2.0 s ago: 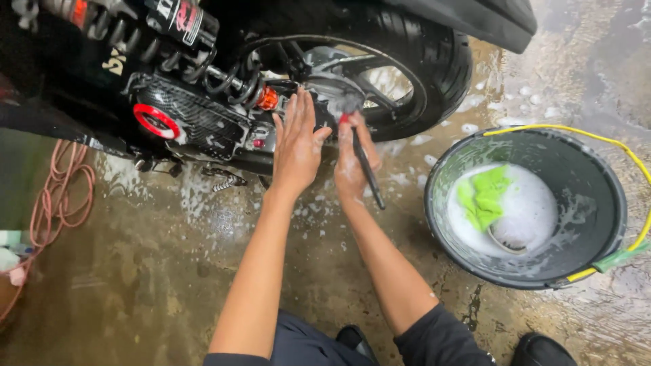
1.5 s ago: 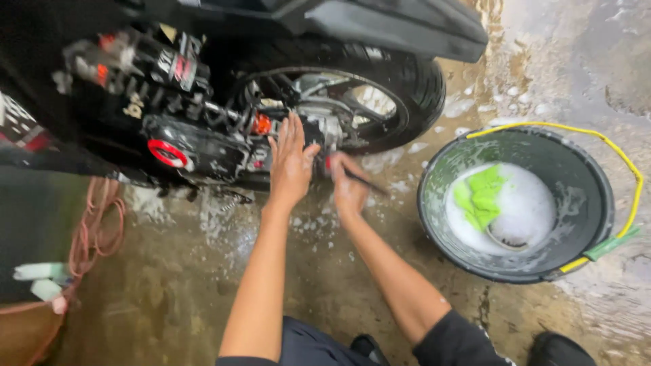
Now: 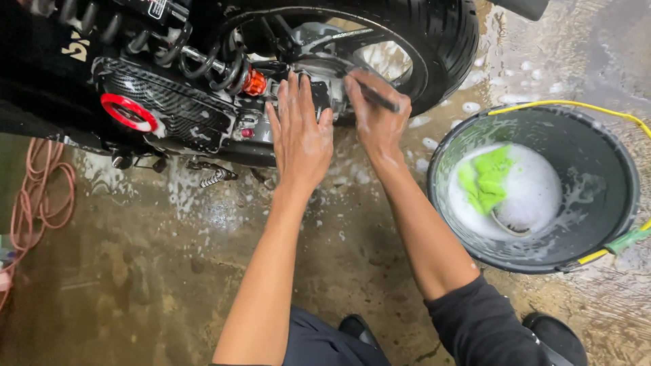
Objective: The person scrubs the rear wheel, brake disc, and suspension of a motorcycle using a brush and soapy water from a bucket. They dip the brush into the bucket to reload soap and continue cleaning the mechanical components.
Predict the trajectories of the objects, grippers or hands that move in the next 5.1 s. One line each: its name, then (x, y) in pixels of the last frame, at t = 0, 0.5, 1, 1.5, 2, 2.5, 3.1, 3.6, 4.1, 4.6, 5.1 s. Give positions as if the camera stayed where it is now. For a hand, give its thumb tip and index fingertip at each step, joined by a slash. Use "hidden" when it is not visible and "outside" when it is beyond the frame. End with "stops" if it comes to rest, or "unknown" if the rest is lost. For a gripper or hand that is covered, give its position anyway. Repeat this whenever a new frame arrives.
black-handled brush with red collar: (368, 91) (530, 118) (553, 211) (551, 285) (554, 268) (510, 234) stops
left hand: (328, 114)/(306, 81) (482, 146)/(495, 108) (492, 225)/(488, 211) (473, 287)/(456, 274) (548, 339)/(537, 335) outside/(407, 349) outside outside outside outside outside
right hand: (345, 83)/(349, 77) (481, 148)/(482, 137) (531, 221)/(537, 207) (499, 279)/(502, 263) (502, 286)/(493, 261) (504, 312)/(499, 286) (503, 360)/(478, 313) outside/(61, 357) outside outside outside

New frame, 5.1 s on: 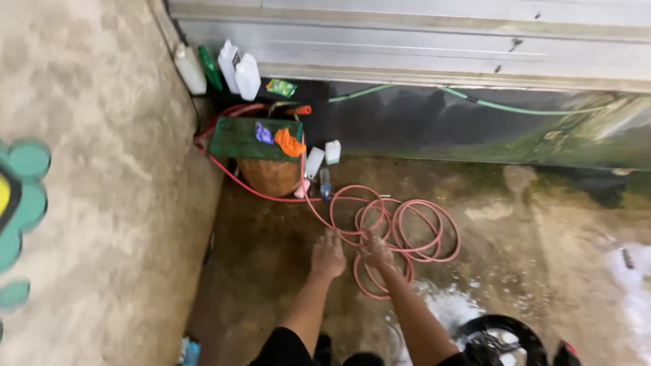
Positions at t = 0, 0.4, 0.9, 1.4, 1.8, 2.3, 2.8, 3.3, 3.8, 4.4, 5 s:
white plastic jug of green soap: (333, 151) (333, 151) (333, 151) (333, 151) (336, 153) (363, 173) (422, 240) outside outside outside outside
left hand: (338, 255)/(336, 231) (353, 173)/(352, 149) (347, 144)/(345, 133) (336, 147)/(333, 139) (333, 153)/(332, 148) (363, 170)/(362, 171) (416, 238)/(421, 241) outside outside outside outside
right hand: (356, 246)/(363, 234) (365, 178)/(367, 169) (350, 159)/(349, 153) (345, 151)/(346, 146) (349, 159)/(349, 156) (369, 181)/(379, 179) (410, 236)/(432, 252) outside outside outside outside

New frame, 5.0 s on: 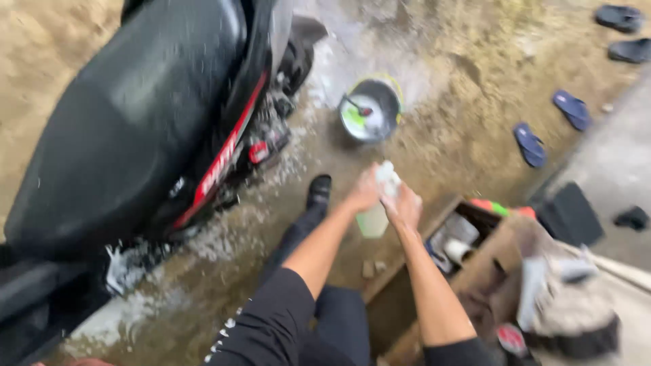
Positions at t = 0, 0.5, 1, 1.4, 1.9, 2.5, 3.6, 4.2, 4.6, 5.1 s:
white plastic jug of green soap: (377, 201) (377, 148) (379, 147) (379, 146) (378, 143) (393, 176) (407, 232) stops
left hand: (381, 182)/(373, 163) (383, 140)/(377, 130) (385, 132)/(379, 130) (385, 129)/(379, 129) (384, 126)/(378, 125) (409, 181)/(402, 170) (366, 147)/(358, 135) (353, 124)/(353, 127) (372, 98)/(374, 103) (359, 105)/(339, 106)
right hand: (378, 187)/(392, 190) (382, 130)/(389, 137) (385, 116)/(392, 125) (385, 112)/(392, 122) (383, 118)/(391, 124) (405, 186)/(406, 189) (366, 155)/(367, 146) (356, 119)/(348, 114) (379, 100)/(369, 100) (360, 95)/(341, 87)

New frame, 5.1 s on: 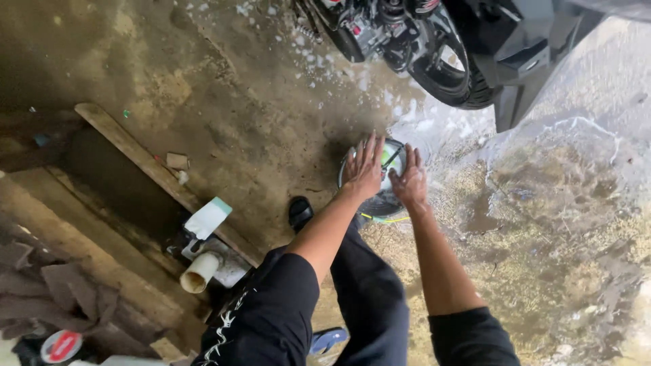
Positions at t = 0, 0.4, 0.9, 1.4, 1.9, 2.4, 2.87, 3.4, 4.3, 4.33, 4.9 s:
black-handled brush with red collar: (391, 160) (391, 160) (391, 160) (399, 127) (378, 138) (372, 149) (309, 137) (312, 150) (420, 116) (419, 115) (406, 77)
black bucket with yellow handle: (378, 178) (378, 178) (378, 178) (378, 178) (375, 122) (376, 119) (299, 116) stops
left hand: (377, 168)/(380, 139) (377, 104)/(376, 75) (380, 143)/(384, 131) (369, 103)/(392, 80) (361, 128)/(367, 118) (354, 132)/(364, 118) (287, 124)/(297, 115) (307, 84)/(314, 78) (364, 52)/(371, 54) (363, 53)/(371, 54) (357, 50)/(362, 44)
right hand: (391, 170)/(407, 144) (397, 105)/(401, 81) (420, 102)/(407, 101) (372, 111)/(376, 116) (383, 126)/(384, 117) (380, 120)/(383, 107) (311, 136)/(303, 132) (316, 106)/(316, 103) (407, 84)/(406, 76) (408, 82)/(405, 72) (391, 44)/(386, 42)

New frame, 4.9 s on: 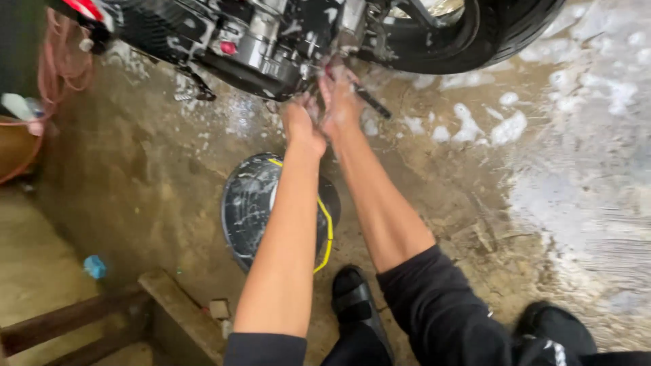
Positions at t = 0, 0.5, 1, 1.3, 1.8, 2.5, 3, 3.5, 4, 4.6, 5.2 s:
black-handled brush with red collar: (356, 88) (362, 95) (372, 101) (372, 91) (374, 100) (371, 96) (373, 107) (359, 117) (355, 106) (375, 108) (397, 114)
left hand: (308, 106)/(310, 96) (316, 97)/(322, 90) (314, 97)/(322, 90) (269, 88)/(265, 78) (286, 69)/(301, 19) (294, 106)/(298, 21) (295, 114)/(292, 26) (303, 111)/(293, 25) (296, 115)/(290, 29) (295, 111)/(286, 27) (298, 114)/(278, 26)
right hand: (342, 71)/(341, 74) (344, 74)/(345, 74) (343, 78)/(343, 75) (347, 70)/(349, 72) (347, 78)/(351, 79) (351, 81)/(353, 76) (360, 90)/(359, 92) (345, 89)/(342, 85) (337, 86)/(335, 83) (354, 90)/(353, 89) (382, 97)/(381, 90)

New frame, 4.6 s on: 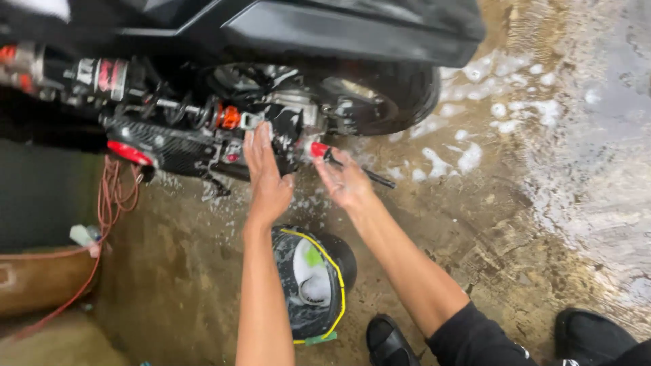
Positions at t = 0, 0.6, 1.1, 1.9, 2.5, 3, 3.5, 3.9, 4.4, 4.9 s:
black-handled brush with red collar: (349, 166) (368, 166) (378, 138) (337, 128) (343, 134) (292, 240) (252, 197) (235, 173) (246, 185) (258, 168)
left hand: (287, 183)/(267, 130) (290, 184)/(262, 131) (295, 184)/(264, 133) (301, 180)/(262, 137) (299, 180)/(263, 140) (280, 247)/(282, 228) (291, 272)/(296, 257) (289, 261)/(297, 252) (214, 178)/(184, 151) (215, 183)/(189, 151)
right hand: (334, 156)/(334, 155) (356, 156)/(354, 151) (354, 123)/(356, 114) (308, 119)/(308, 110) (318, 131)/(320, 120) (277, 259)/(277, 251) (236, 206)/(237, 204) (221, 180)/(222, 177) (231, 186)/(222, 182) (233, 165)/(238, 161)

